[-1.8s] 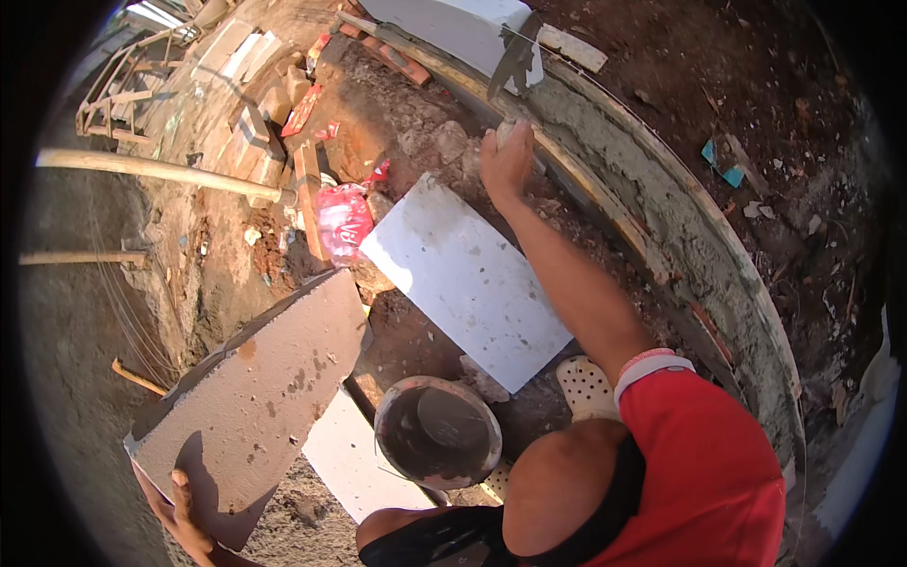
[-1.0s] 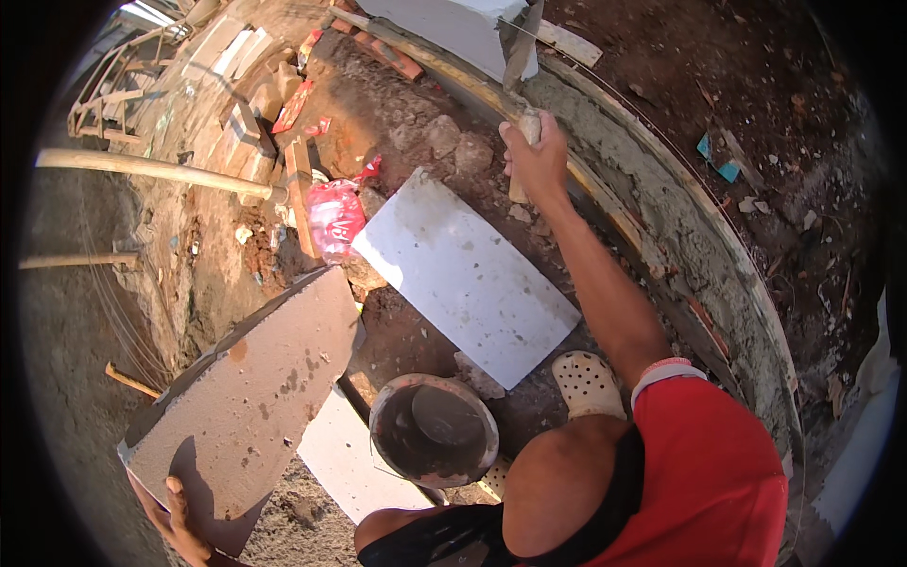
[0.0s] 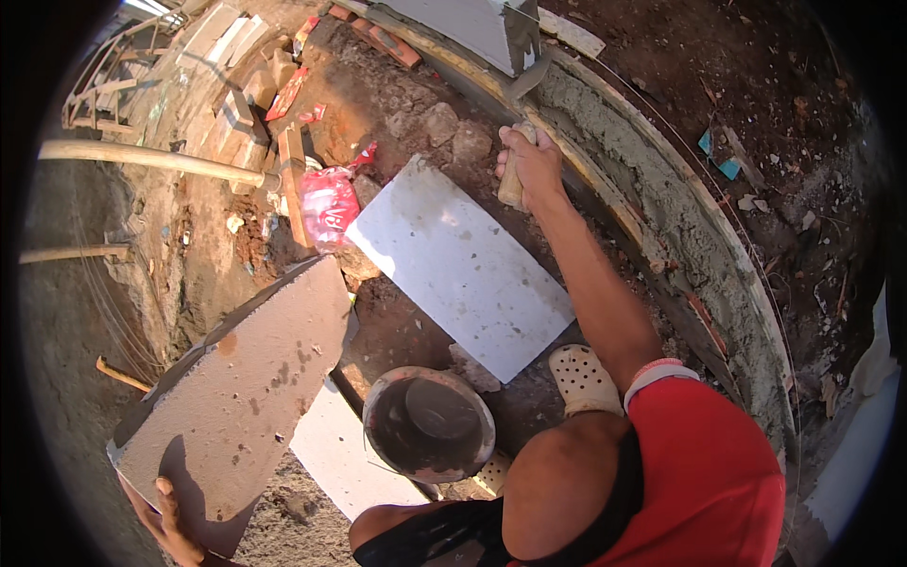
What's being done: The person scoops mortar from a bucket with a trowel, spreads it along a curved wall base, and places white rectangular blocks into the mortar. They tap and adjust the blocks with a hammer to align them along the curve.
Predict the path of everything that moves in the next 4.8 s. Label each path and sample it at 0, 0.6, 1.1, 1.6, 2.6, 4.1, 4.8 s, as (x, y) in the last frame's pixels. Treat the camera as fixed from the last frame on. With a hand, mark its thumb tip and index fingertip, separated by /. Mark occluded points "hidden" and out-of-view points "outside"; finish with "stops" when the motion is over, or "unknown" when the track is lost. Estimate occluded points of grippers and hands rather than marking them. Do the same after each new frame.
trowel with wooden handle: (520, 113) (474, 105) (399, 152) (447, 419) stops
large white mortar-spotted block: (235, 397) (234, 398) (240, 404) (223, 434) (202, 444) hidden (775, 171)
right hand: (502, 131)/(510, 131) (459, 135)/(483, 127) (386, 196)/(419, 164) (489, 415)/(476, 397) (242, 445)/(237, 429) unknown

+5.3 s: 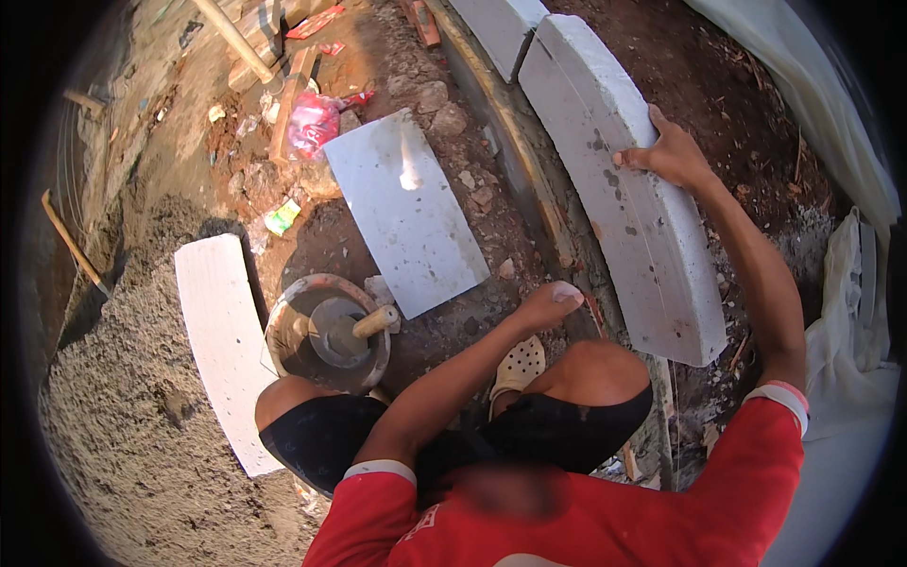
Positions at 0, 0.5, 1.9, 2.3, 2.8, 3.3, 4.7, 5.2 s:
large white mortar-spotted block: (628, 184) (618, 184) (617, 187) (616, 185) (620, 191) (612, 196) (614, 216) (642, 283)
left hand: (582, 299)/(579, 298) (565, 285)/(562, 285) (629, 268)/(587, 203) (630, 266)/(590, 194) (625, 263)/(589, 191) (622, 262)/(584, 188) (600, 184)/(599, 103) (599, 172)/(642, 149)
right hand: (623, 161)/(656, 109) (609, 161)/(644, 110) (592, 156)/(641, 111) (621, 134)/(633, 107) (620, 133)/(629, 105) (681, 315)/(683, 287) (618, 345)/(638, 337) (618, 346)/(641, 350)

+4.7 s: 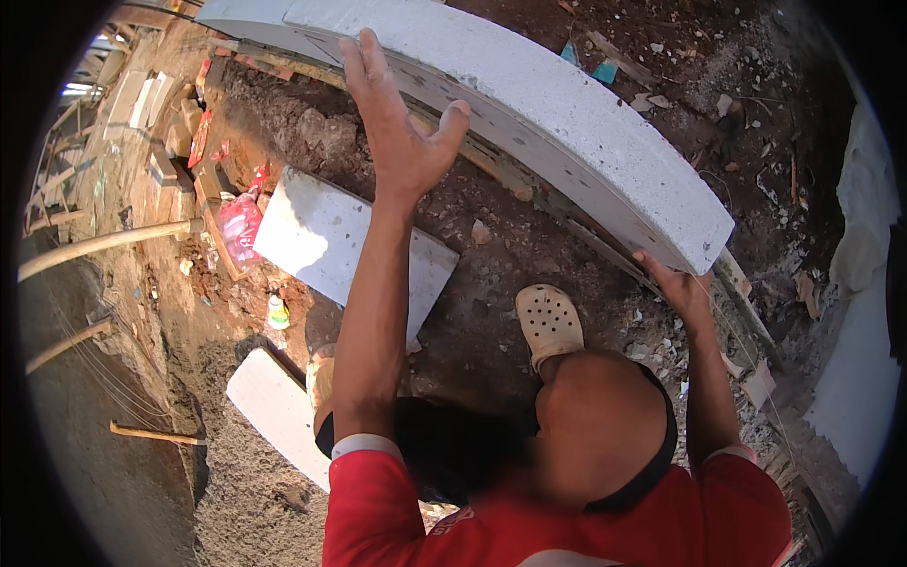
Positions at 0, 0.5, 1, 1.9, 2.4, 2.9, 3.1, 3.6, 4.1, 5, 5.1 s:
large white mortar-spotted block: (524, 120) (619, 172) (624, 212) (523, 116) (533, 119) (535, 120) (528, 120) (516, 92) stops
claw hammer with black grip: hidden hidden (545, 346) (779, 423) (710, 210) (753, 180) (677, 153) outside outside outside outside
left hand: (470, 103)/(373, 34) (465, 89)/(481, 26) (477, 69)/(491, 9) (476, 81)/(477, 12) (468, 87)/(473, 17) (471, 88)/(473, 20) (482, 85)/(488, 20) (488, 90)/(488, 28) stops
right hand: (638, 255)/(661, 228) (643, 251)/(676, 237) (610, 405)/(622, 397) (729, 465)/(734, 450) (719, 303)/(727, 288) (733, 268)/(740, 241) (699, 237)/(709, 218) outside outside outside outside

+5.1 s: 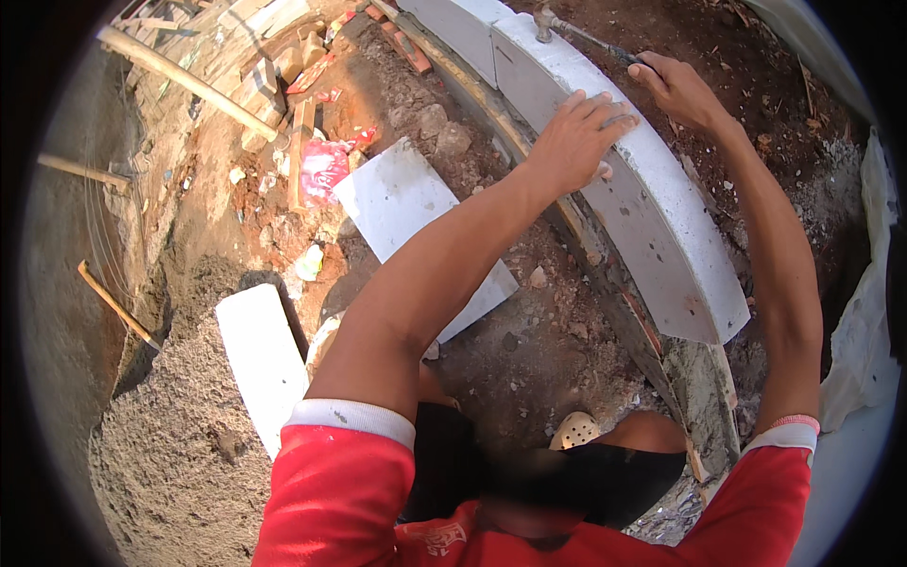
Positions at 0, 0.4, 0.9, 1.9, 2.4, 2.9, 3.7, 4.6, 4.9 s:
claw hammer with black grip: (595, 43) (589, 51) (580, 47) (625, 72) (622, 65) (612, 50) (567, 33) (564, 35) (580, 27)
right hand: (629, 72)/(638, 73) (624, 51)/(630, 47) (604, 58)/(610, 51) (654, 101)/(662, 101) (659, 94)/(668, 91) (649, 81)/(659, 85) (597, 42)/(605, 36) (591, 53)/(609, 57) (593, 42)/(608, 53)

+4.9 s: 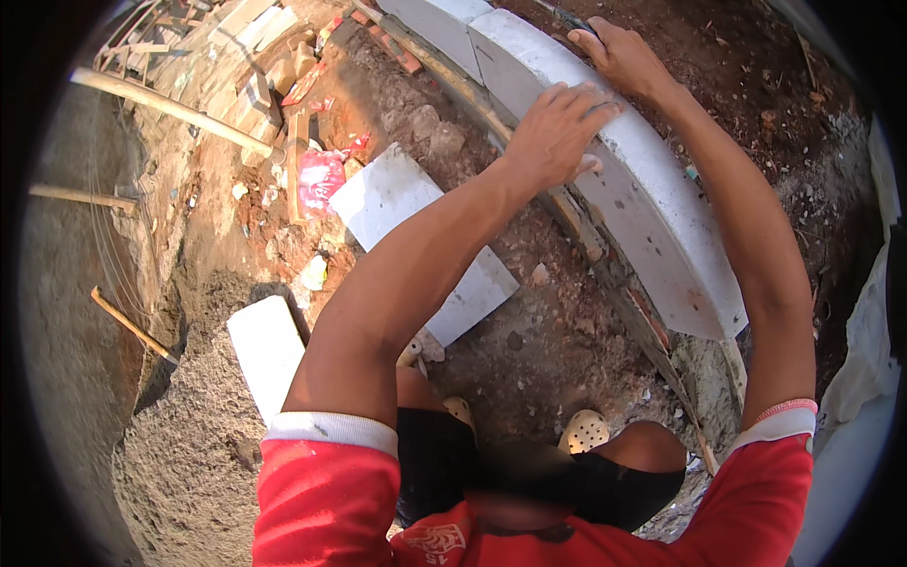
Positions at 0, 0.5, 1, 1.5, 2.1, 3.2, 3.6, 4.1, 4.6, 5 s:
large white mortar-spotted block: (619, 170) (628, 178) (633, 196) (631, 197) (629, 200) (624, 182) stops
claw hammer with black grip: (558, 13) (711, 121) (823, 317) (799, 320) (768, 273) (723, 291) (774, 284) (646, 109) (649, 129) (635, 112)
left hand: (600, 163)/(619, 109) (596, 160)/(617, 107) (612, 174)/(650, 142) (609, 173)/(646, 142) (584, 147)/(617, 110) (594, 154)/(618, 115) (603, 170)/(621, 114) stops
right hand: (573, 28)/(592, 37) (620, 46)/(634, 52) (803, 401)/(803, 387) (767, 399)/(779, 384) (746, 357)/(757, 341) (716, 362)/(727, 342) (767, 360)/(763, 329) (652, 128)/(644, 130) (639, 130)/(627, 133) (644, 123)/(634, 127)

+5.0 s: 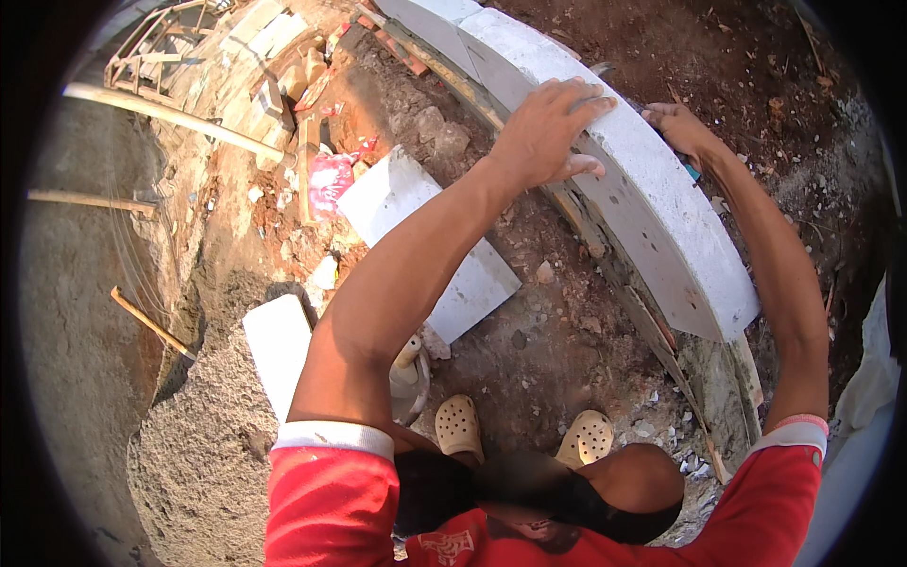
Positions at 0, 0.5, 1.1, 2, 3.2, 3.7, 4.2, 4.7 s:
large white mortar-spotted block: (624, 170) (624, 168) (621, 170) (622, 173) (630, 199) (630, 195) (631, 190) (635, 199)
claw hammer with black grip: (635, 103) outside (536, 8) (526, 18) (750, 332) (751, 338) (749, 337) (764, 307)
left hand: (601, 170)/(613, 104) (600, 165)/(613, 103) (602, 166)/(609, 103) (601, 163)/(605, 104) (586, 151)/(615, 109) (587, 147)/(616, 107) (583, 143)/(614, 106) (601, 176)/(638, 129)
right hand: (644, 115)/(636, 119) (612, 36)/(608, 10) (565, 34)/(558, 6) (564, 43)/(558, 20) (764, 357)/(760, 347) (760, 359)/(760, 345) (756, 358)/(754, 344) (777, 353)/(771, 340)

